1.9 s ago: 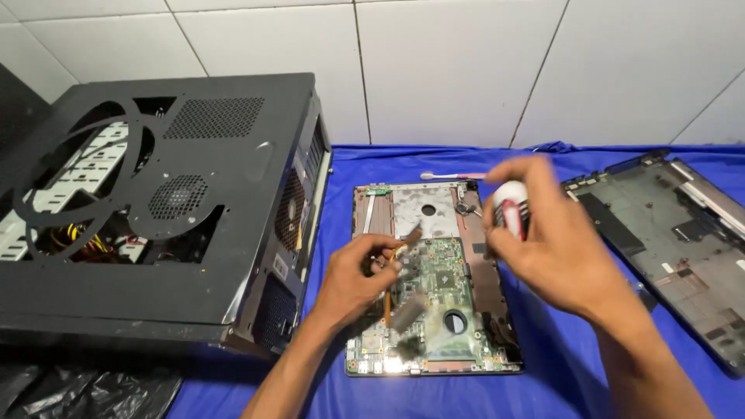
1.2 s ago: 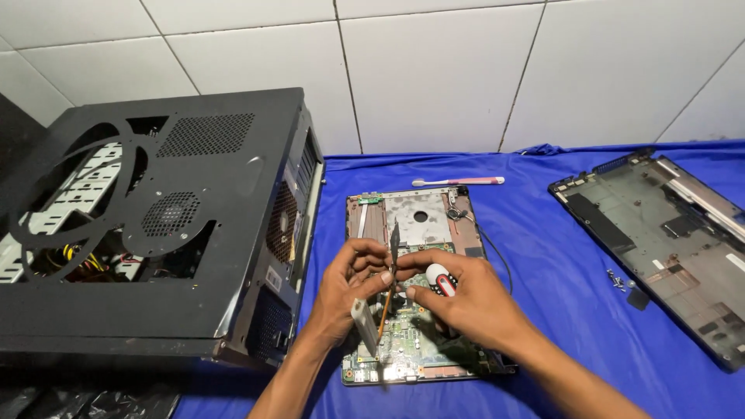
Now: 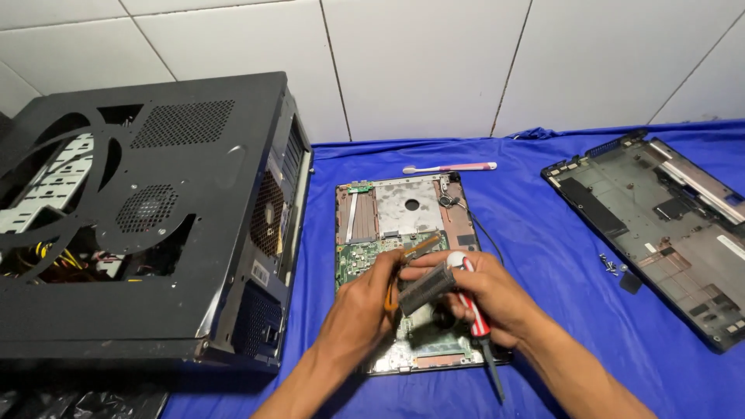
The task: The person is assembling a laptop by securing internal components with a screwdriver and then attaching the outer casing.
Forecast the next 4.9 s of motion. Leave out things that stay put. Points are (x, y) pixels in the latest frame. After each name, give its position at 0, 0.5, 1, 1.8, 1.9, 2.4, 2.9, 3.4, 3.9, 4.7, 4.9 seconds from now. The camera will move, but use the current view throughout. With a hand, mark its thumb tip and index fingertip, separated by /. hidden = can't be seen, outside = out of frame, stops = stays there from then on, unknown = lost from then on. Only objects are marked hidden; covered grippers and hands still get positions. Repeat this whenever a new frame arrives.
red and white screwdriver: (476, 318) (447, 293) (474, 265) (473, 267) (473, 264) (468, 263) (469, 264) (466, 266) (469, 272) (465, 337) (465, 336)
heatsink with copper heat pipe: (407, 279) (372, 258) (377, 276) (398, 308) (400, 307) stops
left hand: (385, 297)/(400, 256) (364, 277)/(375, 241) (372, 275)/(381, 253) (380, 298)/(406, 287) (373, 296)/(403, 283) (381, 308)/(398, 286) (375, 305)/(400, 288) (403, 321)/(400, 287) (404, 292)/(402, 284) stops
right hand: (434, 276)/(413, 267) (434, 293)/(424, 290) (447, 258)/(443, 248) (447, 281)/(447, 284) (448, 275)/(446, 279) (441, 268)/(440, 264) (444, 269)/(445, 265) (443, 267)/(445, 259) (442, 279)/(443, 265) (455, 379)/(453, 346) (456, 380)/(454, 344)

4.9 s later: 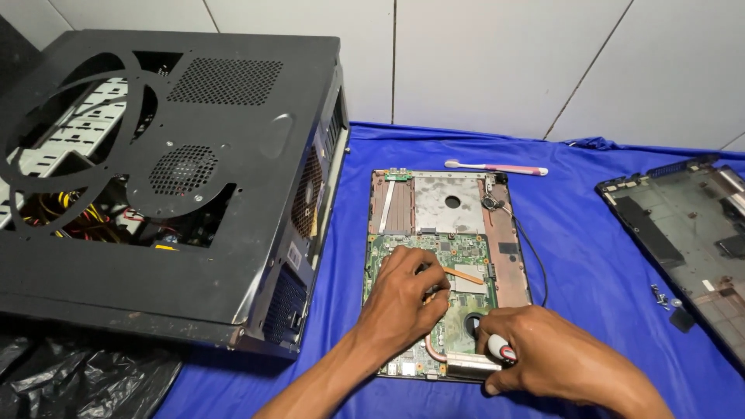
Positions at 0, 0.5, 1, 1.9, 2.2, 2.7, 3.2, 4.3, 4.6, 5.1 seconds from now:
red and white screwdriver: (504, 350) (506, 348) (502, 349) (505, 349) (506, 350) (519, 348) (512, 349) (556, 275) (489, 261) (483, 261)
right hand: (489, 395)/(491, 358) (492, 392)/(493, 355) (491, 395)/(491, 356) (494, 393)/(494, 360) (492, 394)/(494, 361) (489, 382)/(489, 353) (493, 391)/(492, 359) (568, 260)/(554, 229) (494, 250)/(503, 221) (487, 252)/(495, 223)

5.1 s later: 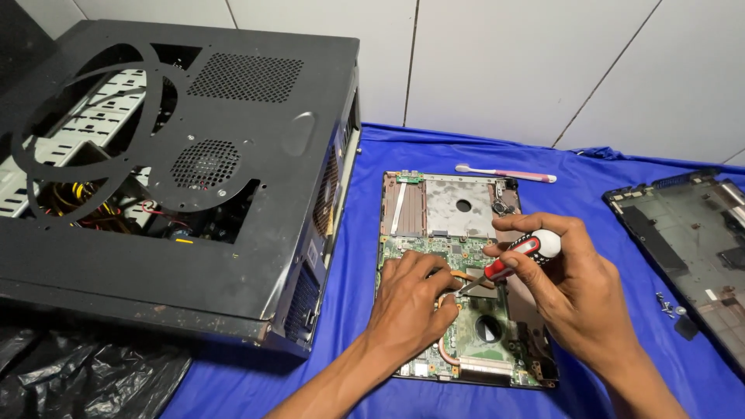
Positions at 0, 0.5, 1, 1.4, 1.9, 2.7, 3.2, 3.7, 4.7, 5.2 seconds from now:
red and white screwdriver: (504, 264) (498, 267) (483, 262) (486, 257) (492, 261) (488, 260) (484, 261) (481, 258) (486, 263) (488, 260)
left hand: (448, 300)/(454, 286) (447, 302)/(453, 287) (452, 299)/(461, 281) (450, 298)/(460, 282) (451, 298)/(460, 283) (449, 297)/(460, 283) (449, 298)/(459, 282) (449, 297)/(459, 282) (449, 297)/(461, 282) (457, 301)/(463, 266)
right hand: (509, 255)/(517, 228) (501, 261)/(509, 212) (496, 252)/(481, 188) (482, 260)/(487, 176) (494, 255)/(494, 182) (491, 254)/(489, 184) (489, 255)/(478, 190) (498, 252)/(482, 188) (498, 258)/(472, 190) (472, 260)/(482, 217)

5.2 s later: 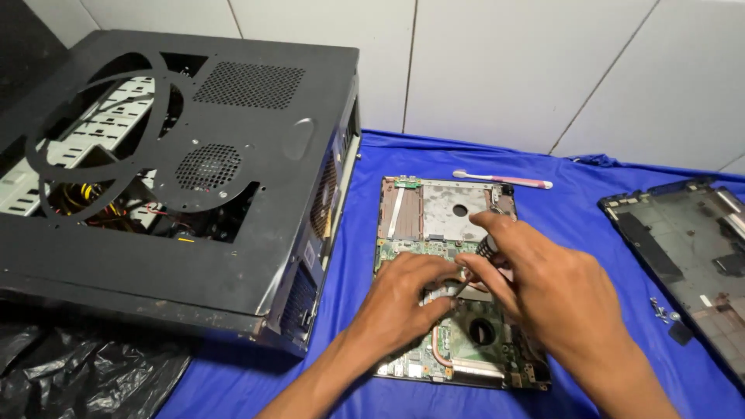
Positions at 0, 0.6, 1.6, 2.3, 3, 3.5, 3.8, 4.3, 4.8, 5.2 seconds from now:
red and white screwdriver: (481, 261) (496, 259) (492, 253) (486, 247) (490, 249) (493, 253) (489, 253) (499, 258) (474, 274) (457, 272)
left hand: (452, 302)/(459, 268) (486, 289)/(493, 231) (480, 264)/(493, 229) (478, 263)/(491, 231) (484, 269)/(497, 252) (471, 280)/(496, 234) (483, 274)/(495, 237) (446, 279)/(457, 258) (426, 288)/(433, 273) (426, 288)/(431, 275)
right hand: (465, 261)/(475, 219) (488, 274)/(490, 237) (509, 248)/(502, 219) (498, 252)/(494, 213) (487, 251)/(494, 216) (487, 243)/(499, 236) (492, 253)/(499, 232) (492, 271)/(505, 218) (476, 276)/(483, 232) (459, 277)/(464, 233)

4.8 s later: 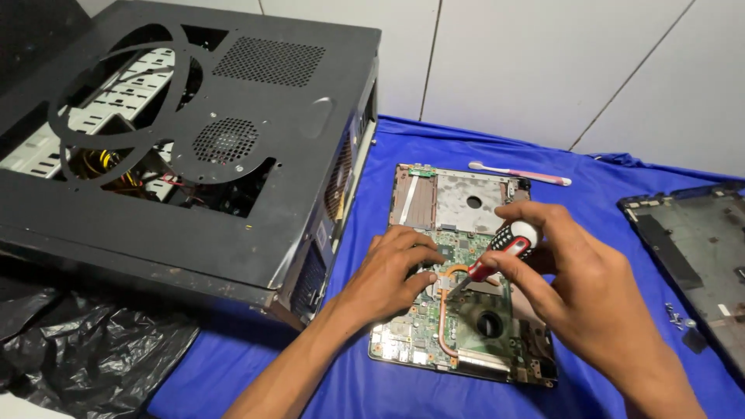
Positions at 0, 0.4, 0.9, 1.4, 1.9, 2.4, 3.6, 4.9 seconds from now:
red and white screwdriver: (488, 264) (470, 262) (464, 263) (460, 264) (458, 264) (448, 267) (472, 248) (464, 238)
left hand: (435, 278)/(443, 263) (435, 278)/(441, 264) (435, 277)/(440, 267) (435, 276)/(441, 267) (435, 277)/(441, 267) (430, 277)/(441, 267) (437, 274)/(440, 256) (417, 271)/(433, 261)
right hand: (490, 266)/(500, 222) (472, 266)/(479, 222) (465, 269)/(473, 225) (463, 271)/(469, 224) (460, 272)/(466, 222) (464, 272)/(446, 212) (461, 265)/(468, 203) (468, 245)/(472, 184)

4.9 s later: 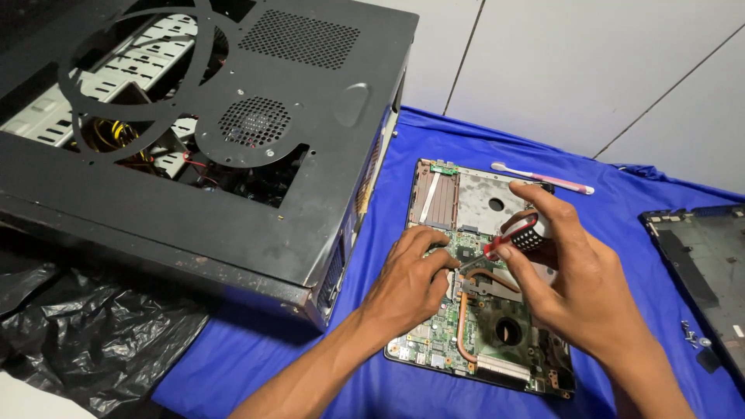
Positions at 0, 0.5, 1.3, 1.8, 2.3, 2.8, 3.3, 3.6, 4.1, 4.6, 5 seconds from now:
red and white screwdriver: (499, 244) (497, 248) (508, 247) (506, 242) (505, 242) (504, 242) (504, 242) (505, 249) (513, 227) stops
left hand: (437, 273)/(454, 263) (439, 273)/(454, 265) (436, 271)/(453, 265) (435, 272)/(448, 266) (436, 272)/(449, 266) (435, 271)/(448, 265) (437, 273)/(449, 268) (485, 276)/(479, 238) (507, 258)/(517, 196) (497, 233)/(509, 193) (502, 238)/(518, 193)
right hand: (502, 253)/(514, 189) (513, 235)/(509, 191) (510, 232)/(532, 214) (513, 229)/(535, 208) (512, 228)/(531, 205) (519, 226)/(506, 175) (527, 224)/(518, 160) (516, 224)/(528, 183) (514, 224)/(532, 196) (529, 216)/(525, 189) (534, 224)/(522, 198)

